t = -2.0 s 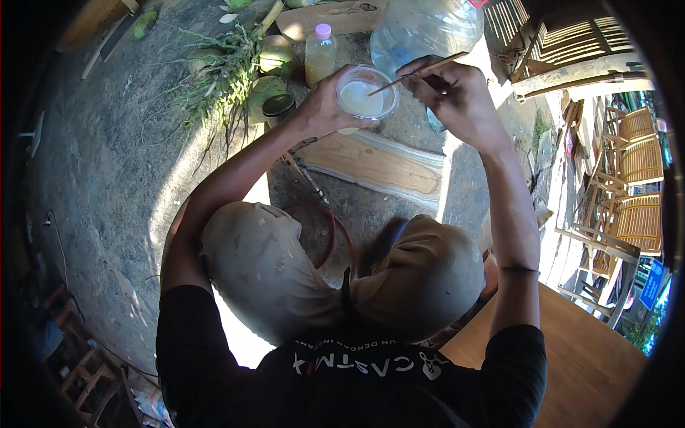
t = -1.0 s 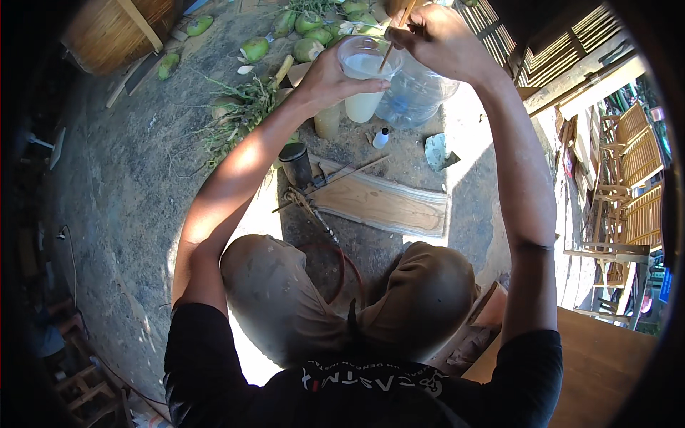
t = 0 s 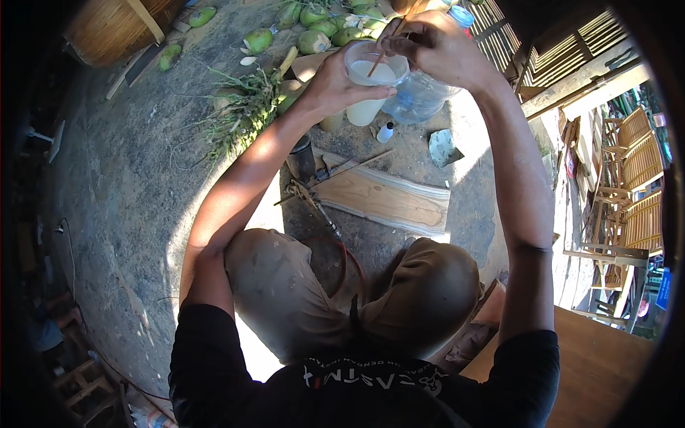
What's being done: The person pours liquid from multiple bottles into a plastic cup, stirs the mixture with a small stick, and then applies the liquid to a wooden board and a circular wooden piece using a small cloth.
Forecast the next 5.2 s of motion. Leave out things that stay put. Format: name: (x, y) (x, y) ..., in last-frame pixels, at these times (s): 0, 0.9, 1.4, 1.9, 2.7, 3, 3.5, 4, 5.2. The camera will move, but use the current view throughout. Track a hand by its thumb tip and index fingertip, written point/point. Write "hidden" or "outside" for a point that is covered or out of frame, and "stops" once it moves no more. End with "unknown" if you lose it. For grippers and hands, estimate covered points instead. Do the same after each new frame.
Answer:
clear plastic cup: (372, 78) (377, 83) (377, 86) (383, 88) (395, 103) (394, 106) (397, 109) (390, 128) (425, 153)
thin wooden stirring stick: (393, 40) (403, 43) (406, 49) (418, 57) (427, 75) (427, 76) (429, 84) (420, 111) (411, 214)
left hand: (393, 97)/(382, 53) (394, 100)/(389, 59) (394, 101)/(389, 58) (404, 112)/(395, 63) (410, 130)/(406, 82) (410, 131)/(405, 86) (407, 133)/(405, 84) (395, 155)/(398, 107) (429, 174)/(425, 135)
right hand: (385, 42)/(391, 48) (401, 50)/(404, 47) (403, 54)/(402, 53) (414, 71)/(407, 71) (418, 82)/(414, 81) (419, 84)/(415, 88) (423, 90)/(417, 91) (416, 118)/(408, 114) (440, 212)/(440, 225)

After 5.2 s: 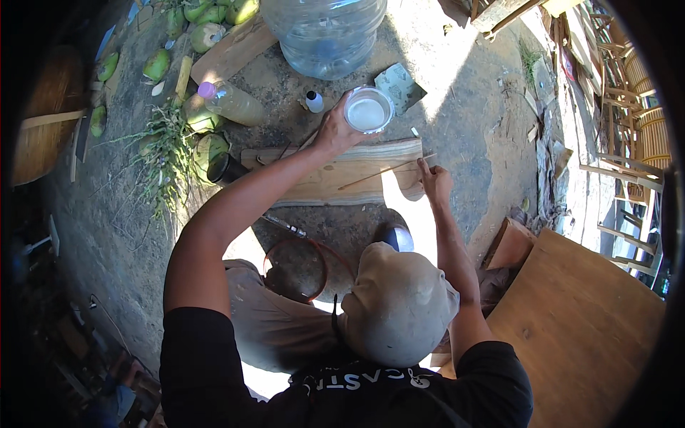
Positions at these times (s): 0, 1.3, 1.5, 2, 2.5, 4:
clear plastic cup: (367, 111) (368, 109) (368, 109) (368, 109) (368, 109) (283, 166)
spray gun with black paint cup: (225, 170) (237, 174) (235, 181) (248, 192) (254, 166) (276, 170)
round dark lid: (217, 167) (224, 165) (221, 168) (299, 147) (326, 166) (326, 166)
left hand: (381, 135)/(362, 88) (259, 175)/(235, 164) (256, 181)/(232, 168) (276, 212)/(247, 174) (279, 188)/(255, 151) (300, 189)/(269, 145)
right hand: (420, 161)/(424, 175) (219, 178)/(227, 147) (221, 186)/(225, 155) (292, 171)/(298, 133) (356, 154)/(387, 132) (322, 165)/(301, 115)

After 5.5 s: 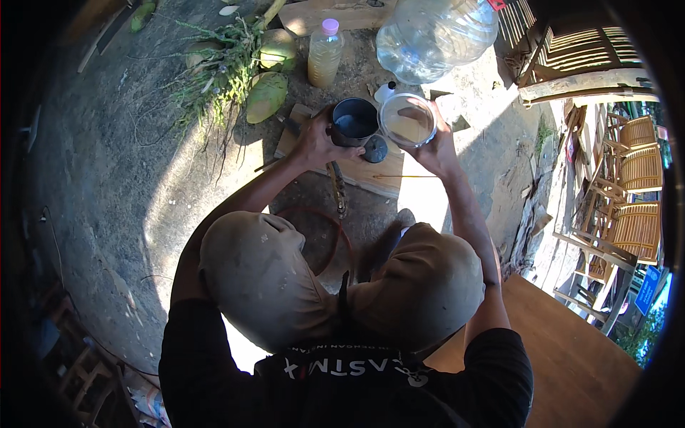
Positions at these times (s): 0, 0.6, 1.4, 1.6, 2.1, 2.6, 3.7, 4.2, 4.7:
clear plastic cup: (408, 121) (450, 120) stops
spray gun with black paint cup: (353, 122) (347, 125) (358, 132) (353, 132) (358, 137) stops
small white bottle: (384, 93) (384, 93) (384, 93) (384, 93) (386, 93) (396, 109) (392, 112) stops
small black bottle cap: (392, 85) (392, 85) (392, 85) (392, 85) (392, 85) (394, 97) (366, 113) stops
left hand: (360, 152)/(353, 110) (357, 150)/(350, 116) (363, 158)/(353, 128) (361, 159)/(352, 126) (362, 124)/(344, 83) (388, 106)/(395, 91) (365, 121)/(365, 94) (365, 122)/(366, 96) (366, 124)/(367, 100)
right hand: (392, 140)/(410, 103) (435, 119)/(459, 113) (426, 154)/(440, 150) (391, 124)/(405, 118) (378, 98)/(392, 85) (384, 114)/(395, 96) (396, 122)/(391, 97) (398, 126)/(393, 98) (398, 127)/(393, 101)

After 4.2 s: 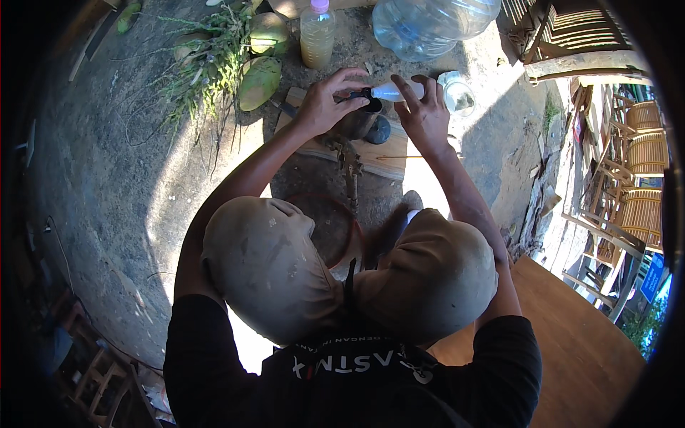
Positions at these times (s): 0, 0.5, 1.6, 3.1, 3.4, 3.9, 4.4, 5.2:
left hand: (365, 101)/(365, 74) (366, 104)/(365, 79) (365, 106)/(366, 78) (357, 102)/(373, 79) (350, 100)/(373, 82) (368, 105)/(368, 77) stops
right hand: (400, 105)/(393, 76) (400, 106)/(394, 79) (396, 110)/(395, 83) (394, 109)/(397, 84) (396, 112)/(398, 86) (400, 108)/(396, 81) (404, 103)/(395, 78) (389, 114)/(393, 88)

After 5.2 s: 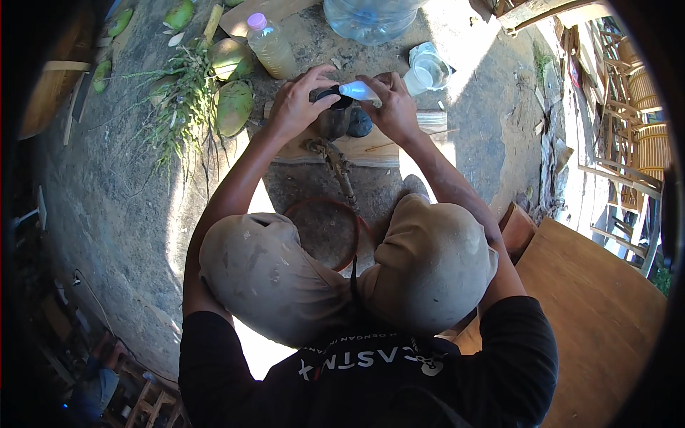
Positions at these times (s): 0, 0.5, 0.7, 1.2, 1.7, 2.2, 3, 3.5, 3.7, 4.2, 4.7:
clear plastic cup: (425, 75) (425, 75) (425, 75) (425, 75) (425, 75) (425, 75) (425, 75) (425, 75) (425, 75) (426, 68) (387, 57)
thin wooden stirring stick: (395, 143) (395, 143) (395, 143) (409, 137) (402, 150) (430, 44) (389, 83) (441, 124) (426, 157) (417, 137) (417, 137)
spray gun with black paint cup: (333, 117) (333, 117) (331, 111) (321, 113) (330, 121) (336, 108) (332, 107) (303, 107) (298, 109) (315, 97) (325, 92)
small white bottle: (359, 91) (369, 97) (388, 109) (390, 122) stops
small black bottle cap: (335, 90) (365, 88) (391, 101) (399, 119) stops
left hand: (335, 97)/(334, 70) (354, 110)/(347, 64) (347, 123)/(317, 81) (339, 138)/(324, 108) (342, 150)/(320, 97) (348, 134)/(325, 86) (344, 132)/(320, 89) (323, 135)/(305, 97) (323, 134)/(311, 98) (332, 127)/(318, 89) (337, 122)/(313, 70)
right hand: (363, 104)/(359, 77) (363, 112)/(370, 86) (378, 121)/(390, 102) (405, 141)/(412, 125) (440, 160)/(440, 156) (464, 50)/(455, 43) (373, 86)/(372, 85) (463, 139)/(457, 136) (445, 161)/(444, 157) (404, 78)/(429, 59) (390, 80)/(402, 27)

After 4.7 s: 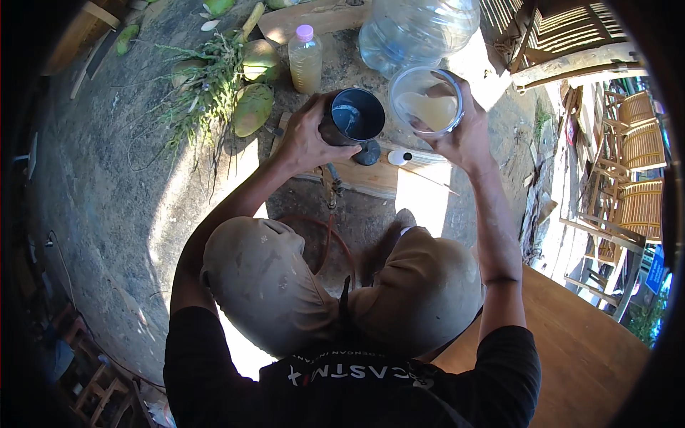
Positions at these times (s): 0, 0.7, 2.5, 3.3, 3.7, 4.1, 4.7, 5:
clear plastic cup: (426, 103) (392, 105) (363, 67) stops
thin wooden stirring stick: (423, 177) (423, 177) (423, 177) (420, 175) (421, 180) (415, 203) (377, 134) (404, 106)
spray gun with black paint cup: (353, 118) (351, 121) (269, 148) (296, 131) (312, 128) (318, 133) (344, 132) (343, 132)
left hand: (356, 148)/(346, 94) (359, 154)/(347, 98) (293, 172)/(276, 137) (314, 158)/(304, 124) (329, 158)/(320, 120) (328, 160)/(312, 115) (347, 161)/(334, 111) (348, 160)/(333, 112)
right hand: (414, 120)/(437, 76) (397, 116)/(404, 72) (355, 100)/(369, 92) (429, 185)/(430, 180) (430, 189)/(432, 181) (438, 205)/(437, 202) (392, 121)/(388, 120) (392, 118)/(386, 114)

